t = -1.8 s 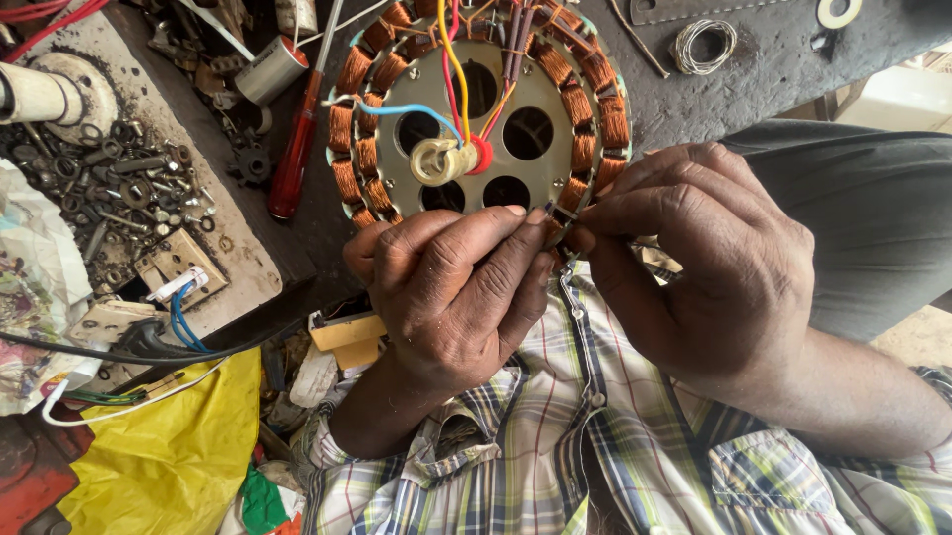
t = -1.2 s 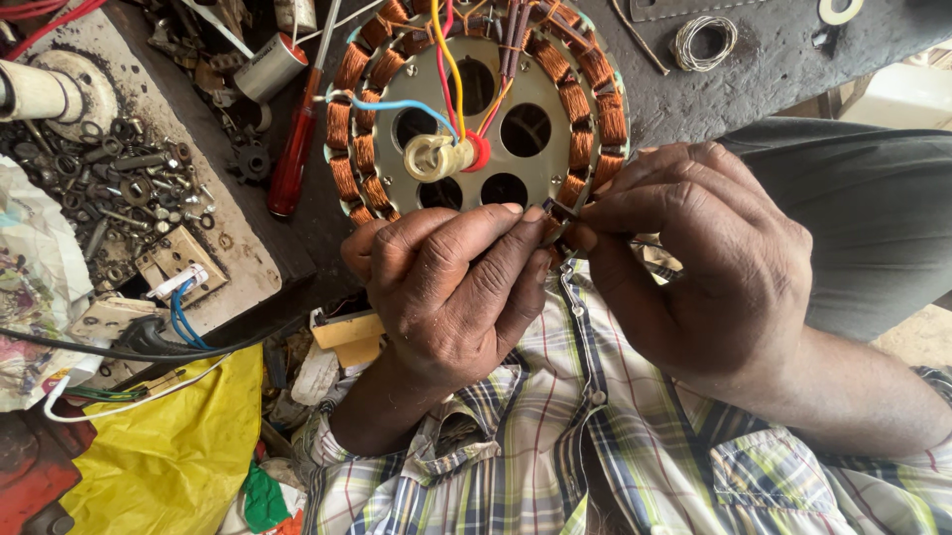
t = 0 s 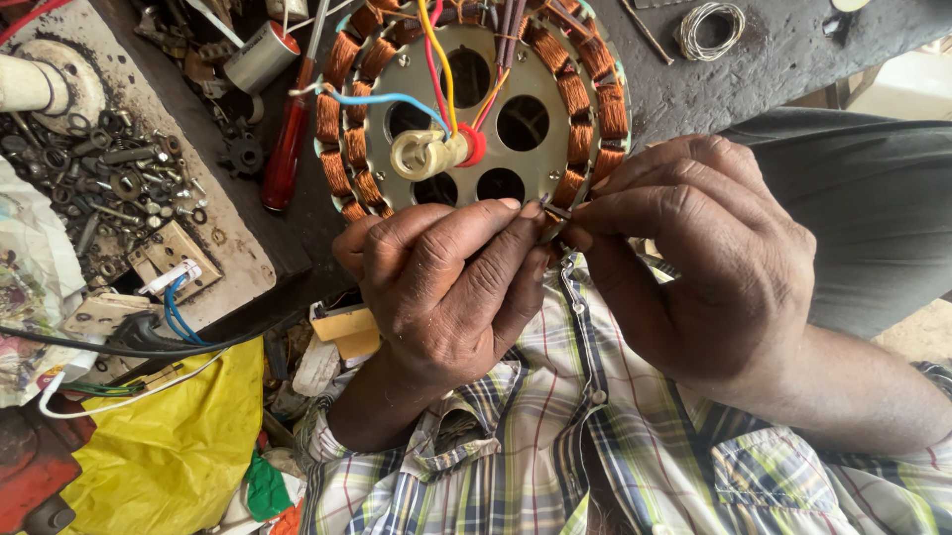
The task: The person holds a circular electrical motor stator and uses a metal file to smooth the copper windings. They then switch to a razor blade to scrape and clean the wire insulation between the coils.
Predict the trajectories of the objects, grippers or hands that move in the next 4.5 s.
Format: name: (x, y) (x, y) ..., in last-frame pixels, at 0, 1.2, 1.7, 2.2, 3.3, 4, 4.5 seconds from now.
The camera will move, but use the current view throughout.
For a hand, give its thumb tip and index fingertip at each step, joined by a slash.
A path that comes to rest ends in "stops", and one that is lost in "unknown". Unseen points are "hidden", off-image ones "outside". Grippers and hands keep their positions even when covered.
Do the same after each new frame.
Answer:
metal razor blade: (561, 211) (560, 211) (558, 211) (560, 208) (558, 209) (616, 197) (772, 194)
circular motor stator with copper windings: (473, 117) (472, 117) (472, 119) (473, 119) (472, 120) (468, 124) (467, 148)
left hand: (547, 255)/(526, 206) (545, 259)/(524, 208) (544, 258)/(522, 210) (545, 254)/(527, 207) (543, 256)/(523, 209) (534, 255)/(520, 206) (525, 287)/(516, 233)
right hand: (578, 223)/(593, 212) (579, 225)/(594, 212) (576, 229)/(591, 214) (576, 225)/(589, 210) (576, 221)/(590, 207) (650, 220)/(670, 205) (788, 213)/(801, 213)

